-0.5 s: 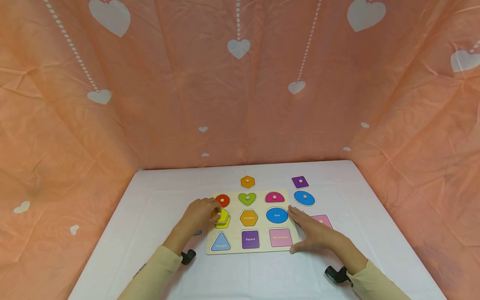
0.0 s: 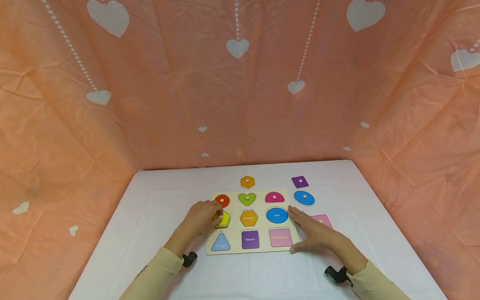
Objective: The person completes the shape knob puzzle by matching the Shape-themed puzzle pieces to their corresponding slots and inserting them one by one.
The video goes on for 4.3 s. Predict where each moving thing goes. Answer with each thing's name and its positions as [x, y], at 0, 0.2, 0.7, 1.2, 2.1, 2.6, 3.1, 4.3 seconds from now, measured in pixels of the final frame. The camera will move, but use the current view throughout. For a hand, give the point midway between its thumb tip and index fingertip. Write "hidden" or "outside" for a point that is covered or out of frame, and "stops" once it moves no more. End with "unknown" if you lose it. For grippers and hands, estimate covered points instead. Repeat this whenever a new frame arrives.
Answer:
left hand: [218, 219] [218, 220] [217, 220] [218, 221] [228, 201] [235, 189] [241, 183] [245, 183]

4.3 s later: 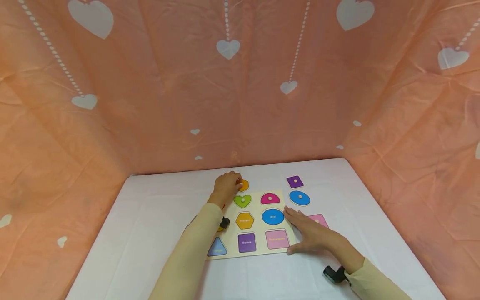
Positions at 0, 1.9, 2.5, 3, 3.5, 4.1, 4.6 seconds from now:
orange hexagon puzzle piece: [241, 185] [244, 205] [244, 217] stops
left hand: [240, 184] [241, 206] [240, 216] [241, 219] stops

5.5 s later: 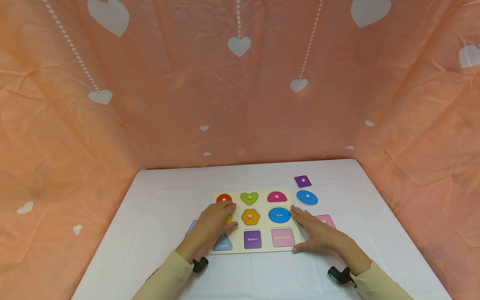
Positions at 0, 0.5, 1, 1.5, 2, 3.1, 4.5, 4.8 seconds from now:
blue oval puzzle piece: [307, 197] [307, 197] [307, 197] [307, 197] [307, 197] [307, 197] [299, 199] [295, 202]
left hand: [234, 218] [220, 222] [218, 231] [217, 236] [216, 236] unknown

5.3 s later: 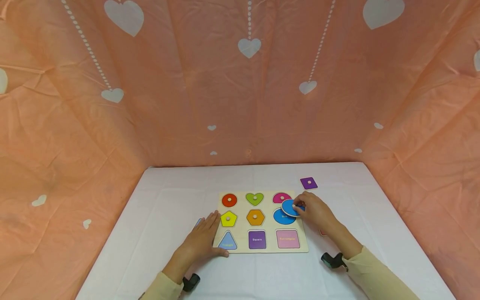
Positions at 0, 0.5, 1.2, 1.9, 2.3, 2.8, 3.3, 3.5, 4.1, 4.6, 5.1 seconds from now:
blue oval puzzle piece: [293, 208] [287, 213] stops
right hand: [291, 208] [284, 214] [282, 216] [282, 217] [281, 216] [282, 218] [285, 220] [287, 222] [290, 228] [292, 232] [293, 232]

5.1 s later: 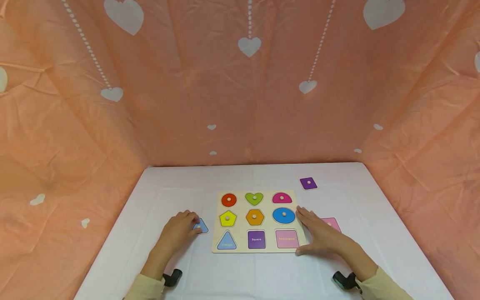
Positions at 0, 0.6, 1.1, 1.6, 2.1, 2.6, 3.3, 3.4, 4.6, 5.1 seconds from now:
light blue triangle puzzle piece: [199, 227] [200, 226] [201, 228] [209, 229] [217, 233] [223, 238] [225, 239] stops
left hand: [197, 228] [195, 229] [197, 229] [204, 230] [212, 235] [218, 239] [221, 242] [221, 242] [224, 240] [225, 231]

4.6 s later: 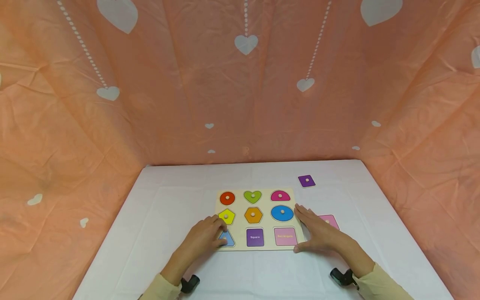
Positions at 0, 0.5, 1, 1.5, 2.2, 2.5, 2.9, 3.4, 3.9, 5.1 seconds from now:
purple square puzzle piece: [307, 181] [307, 181] [307, 181] [307, 181] [307, 181] [307, 181] [307, 181] [306, 182] [306, 182] [298, 185]
right hand: [291, 229] [290, 229] [292, 210] [297, 195] [305, 182] [304, 181] [305, 180] [304, 181] [304, 182] [295, 186]

